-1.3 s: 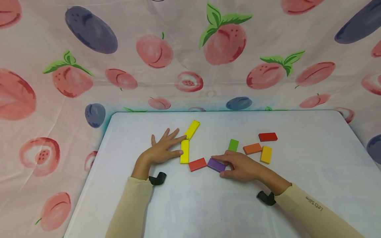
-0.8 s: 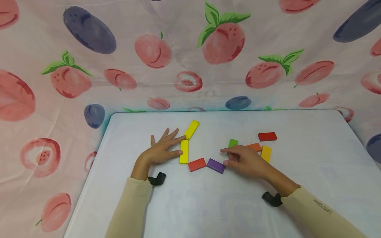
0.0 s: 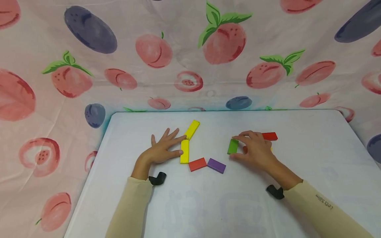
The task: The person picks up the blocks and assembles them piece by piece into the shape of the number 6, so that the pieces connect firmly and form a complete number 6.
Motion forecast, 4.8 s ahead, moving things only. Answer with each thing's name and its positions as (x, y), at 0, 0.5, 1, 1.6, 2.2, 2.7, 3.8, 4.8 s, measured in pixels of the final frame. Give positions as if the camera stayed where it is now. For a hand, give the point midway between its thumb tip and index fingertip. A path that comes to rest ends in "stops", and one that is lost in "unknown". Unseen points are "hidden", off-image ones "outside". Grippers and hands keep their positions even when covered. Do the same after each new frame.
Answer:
green block: (233, 147) (233, 146) (233, 146) (231, 148) (232, 152) (233, 155) (232, 170) (232, 179)
right hand: (233, 147) (233, 147) (233, 147) (230, 149) (231, 152) (230, 152) (232, 162) (231, 172)

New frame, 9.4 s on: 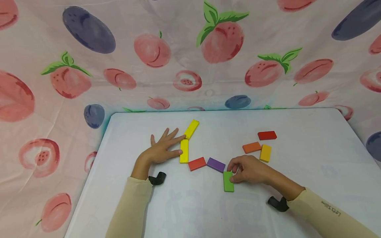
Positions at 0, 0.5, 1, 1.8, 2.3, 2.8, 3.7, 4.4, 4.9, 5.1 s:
right hand: (229, 176) (229, 176) (233, 168) (252, 149) (263, 149) (265, 150) (266, 151) (265, 152) (259, 151) (258, 150)

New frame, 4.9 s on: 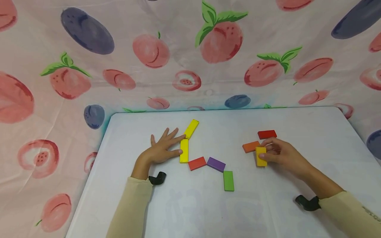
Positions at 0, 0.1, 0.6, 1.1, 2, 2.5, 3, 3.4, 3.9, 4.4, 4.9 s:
golden yellow block: (261, 157) (260, 157) (253, 158) (241, 158) (224, 167) (216, 176) (212, 185) (209, 187) (209, 187) (211, 190) (212, 191)
right hand: (259, 150) (257, 150) (249, 151) (240, 154) (225, 164) (219, 174) (215, 183) (213, 186) (209, 188) (212, 191) (212, 192)

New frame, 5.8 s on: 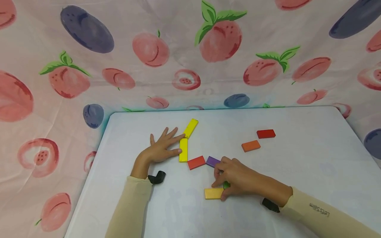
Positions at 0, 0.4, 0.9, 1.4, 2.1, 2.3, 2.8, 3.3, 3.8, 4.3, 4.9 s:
right hand: (216, 194) (218, 195) (219, 195) (220, 195) (221, 189) (223, 182) (233, 160) (244, 148) (249, 146) (249, 149) (249, 153)

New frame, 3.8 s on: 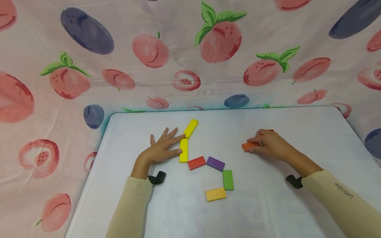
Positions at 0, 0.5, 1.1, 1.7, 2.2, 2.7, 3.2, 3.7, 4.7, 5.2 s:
orange block: (251, 146) (250, 148) (249, 150) (245, 155) (237, 157) (227, 161) (218, 165) (207, 171) (195, 182) (194, 186)
right hand: (249, 147) (249, 149) (249, 154) (243, 150) (235, 152) (226, 157) (217, 160) (206, 167) (194, 177) (193, 181)

